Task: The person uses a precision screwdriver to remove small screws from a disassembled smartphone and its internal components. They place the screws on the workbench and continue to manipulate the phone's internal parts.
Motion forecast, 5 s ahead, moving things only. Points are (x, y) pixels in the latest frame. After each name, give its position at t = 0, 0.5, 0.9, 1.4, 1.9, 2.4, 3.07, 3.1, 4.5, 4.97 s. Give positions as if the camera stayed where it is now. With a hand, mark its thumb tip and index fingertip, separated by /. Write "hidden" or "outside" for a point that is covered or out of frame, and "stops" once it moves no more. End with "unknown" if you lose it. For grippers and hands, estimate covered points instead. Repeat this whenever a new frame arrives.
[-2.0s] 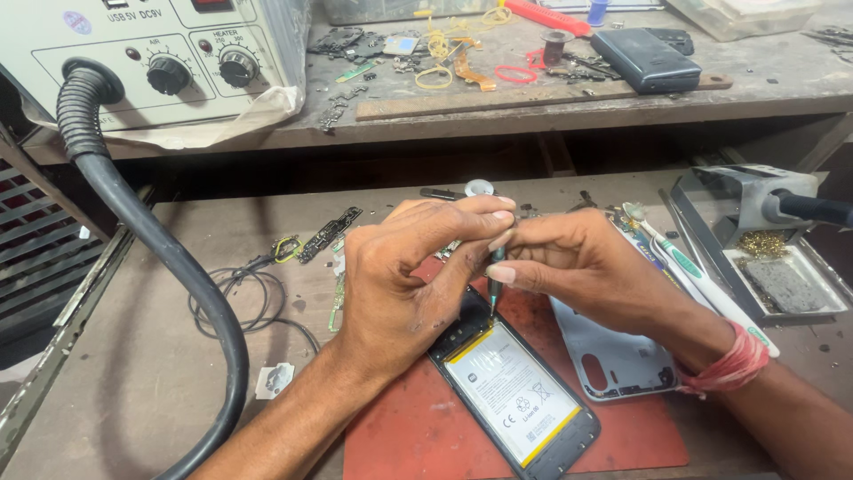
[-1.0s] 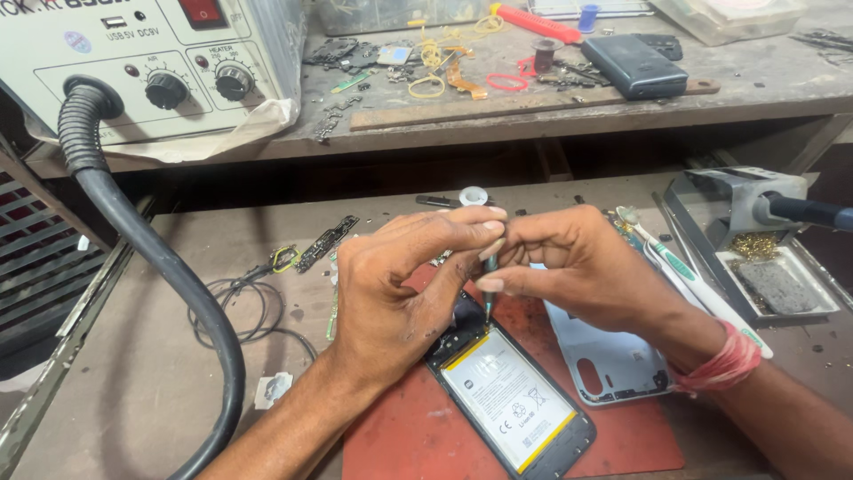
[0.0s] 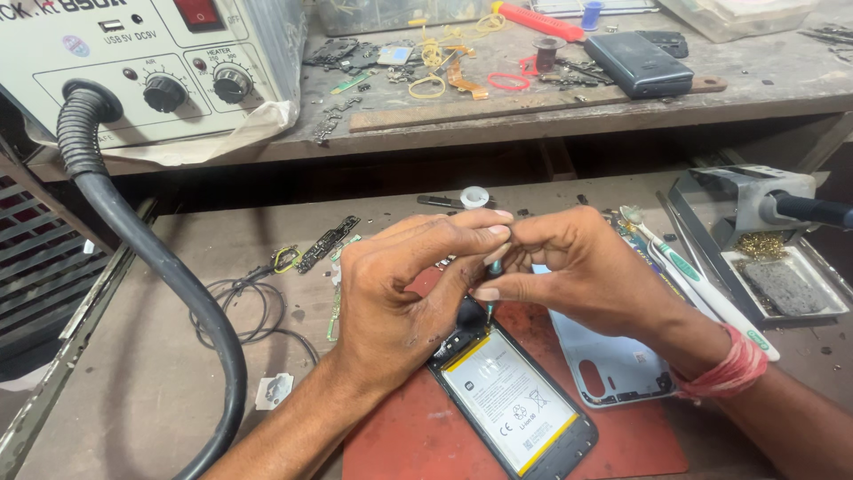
black and teal precision screwdriver: (493, 271) (497, 275) (560, 230) (665, 183) (669, 186) (688, 164) (659, 162) (653, 164) (588, 211) (576, 221)
light blue phone back cover: (604, 347) (604, 347) (604, 347) (604, 347) (612, 319) (504, 273) (362, 251) (361, 251) (374, 232) (373, 232)
left hand: (482, 260)/(492, 232) (495, 264)/(502, 240) (485, 251)/(491, 195) (519, 333)/(550, 305) (521, 344)/(540, 332) (435, 330)/(468, 298) (350, 310)/(381, 272) (349, 307)/(380, 268) (394, 260)/(398, 250) (422, 249)/(398, 250)
right hand: (490, 295)/(473, 270) (479, 302)/(467, 270) (535, 258)/(522, 244) (631, 196)/(625, 189) (638, 195)/(631, 192) (649, 167)/(645, 165) (624, 169)/(624, 179) (619, 171)/(618, 181) (572, 212)/(569, 221) (564, 219)/(561, 228)

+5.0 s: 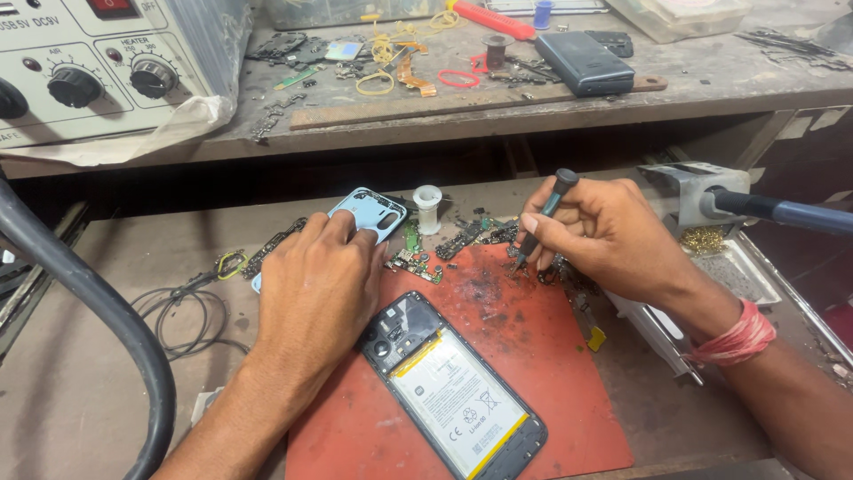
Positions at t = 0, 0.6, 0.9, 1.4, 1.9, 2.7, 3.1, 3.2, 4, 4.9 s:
light blue phone back cover: (333, 233) (327, 249) stops
left hand: (386, 251)/(362, 252) (418, 276)/(415, 258) (439, 283)/(440, 265) (412, 266)/(418, 248) (408, 266)/(412, 247) (409, 269)/(413, 251) (406, 270)/(410, 251) (406, 270)/(410, 253) (407, 273)/(413, 254) (418, 278)/(424, 259)

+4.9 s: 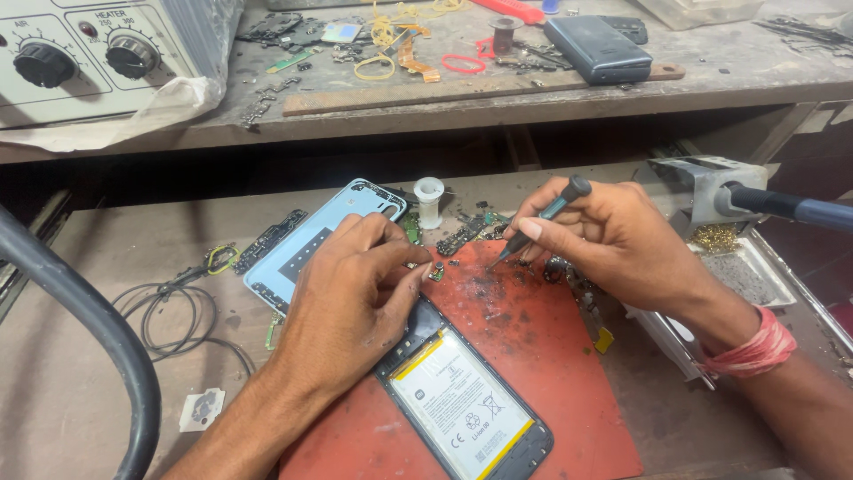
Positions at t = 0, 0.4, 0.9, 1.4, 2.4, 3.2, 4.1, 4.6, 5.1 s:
black and teal precision screwdriver: (540, 221) (538, 220) (557, 203) (569, 190) (569, 208) (573, 205) (568, 209) (574, 209) (604, 215)
tiny screw: hidden hidden hidden hidden (480, 273) (471, 249) (468, 253) (478, 264) (520, 290)
left hand: (418, 277)/(425, 258) (428, 278)/(435, 253) (462, 275)/(470, 261) (491, 273)/(488, 261) (463, 274)/(429, 243) (450, 250)/(458, 234) (454, 254)/(459, 241) (448, 237)/(466, 247) (484, 403)/(493, 350)
right hand: (532, 229)/(524, 225) (530, 228)/(521, 226) (548, 206)/(535, 212) (559, 191)/(551, 193) (573, 200)/(550, 211) (586, 194)/(557, 203) (569, 207)/(547, 212) (571, 211)/(548, 211) (598, 222)/(576, 228)

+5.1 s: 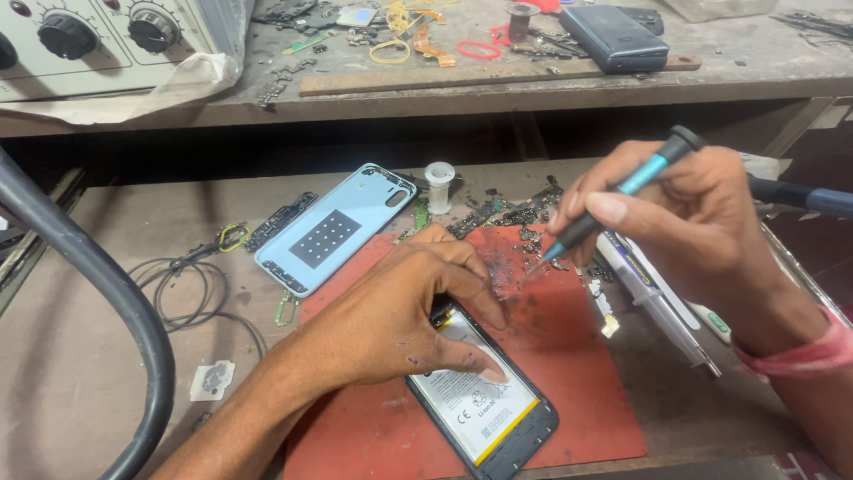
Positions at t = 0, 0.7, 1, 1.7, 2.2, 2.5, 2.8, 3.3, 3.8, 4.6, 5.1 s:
black and teal precision screwdriver: (613, 200) (621, 344) (613, 355) (607, 359) (600, 367) (592, 372) (581, 381) (576, 378) (556, 373) (558, 366) (570, 374)
tiny screw: (526, 275) (545, 410) (539, 417) (535, 420) (533, 423) (531, 424) hidden hidden hidden hidden hidden
left hand: (488, 386)/(497, 334) (485, 411)/(500, 362) (486, 411)/(503, 363) (485, 408)/(501, 362) (485, 412)/(502, 362) (484, 412)/(501, 365) (482, 410)/(506, 372) (519, 447)/(557, 326) (546, 413)/(566, 373) (535, 393)/(551, 380) (541, 430)/(532, 413)
right hand: (607, 207)/(584, 213) (616, 347)/(596, 348) (607, 363)/(587, 368) (599, 371)/(581, 374) (581, 388)/(575, 381) (564, 408)/(568, 387) (544, 424)/(556, 390) (534, 435)/(560, 399) (520, 424)/(554, 385) (567, 396)/(545, 355) (568, 405)/(554, 383)

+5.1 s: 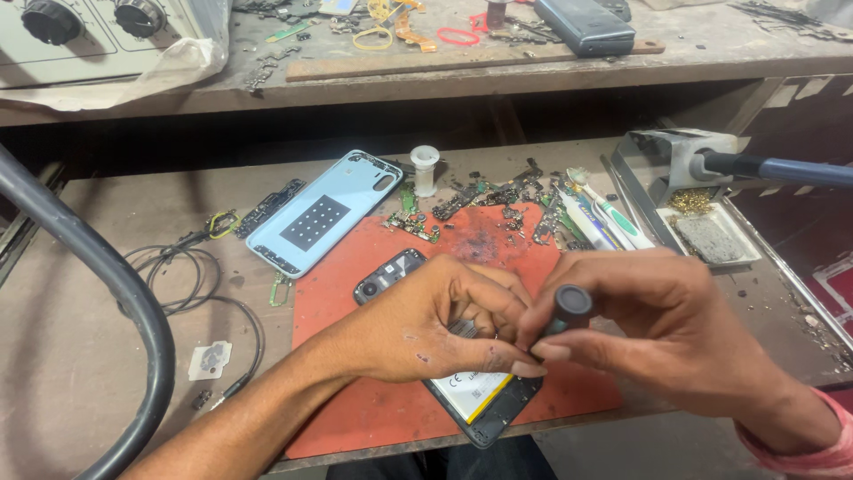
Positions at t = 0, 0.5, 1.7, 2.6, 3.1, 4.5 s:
black and teal precision screwdriver: (556, 325) (555, 317) (547, 332) (547, 329) (552, 329) (624, 302)
left hand: (531, 379)/(522, 366) (521, 372)/(508, 367) (514, 371)/(518, 363) (487, 349)/(525, 327) (487, 345)/(509, 333) (490, 350)/(517, 344)
right hand: (555, 354)/(541, 335) (532, 353)/(526, 249) (540, 362)/(504, 290) (516, 371)/(528, 286) (545, 338)/(529, 252) (589, 331)/(623, 245)

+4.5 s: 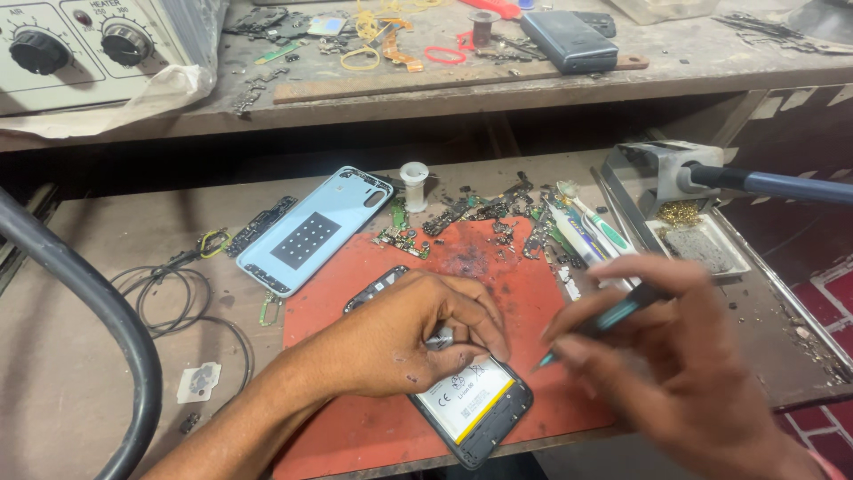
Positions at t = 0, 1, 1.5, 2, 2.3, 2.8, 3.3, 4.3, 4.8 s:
black and teal precision screwdriver: (602, 321) (652, 194) (632, 182) (650, 190) (650, 185) (582, 188) (511, 193) (422, 208) (411, 207)
light blue phone back cover: (315, 231) (315, 231) (326, 224) (309, 216) (397, 218) (505, 225) (507, 234) stops
left hand: (474, 368)/(500, 362) (477, 348)/(497, 332) (323, 274)/(313, 256) (284, 279)/(289, 276) (337, 309)/(353, 288) (449, 274)/(451, 267) (333, 262)/(358, 230) (105, 295)/(126, 276) (137, 292)/(146, 281)
right hand: (569, 350)/(601, 264) (654, 183)/(668, 130) (642, 164)/(656, 114) (658, 172)/(682, 116) (657, 163)/(685, 104) (585, 171)/(602, 118) (520, 175)/(535, 144) (437, 196)/(441, 174) (429, 194)/(430, 172)

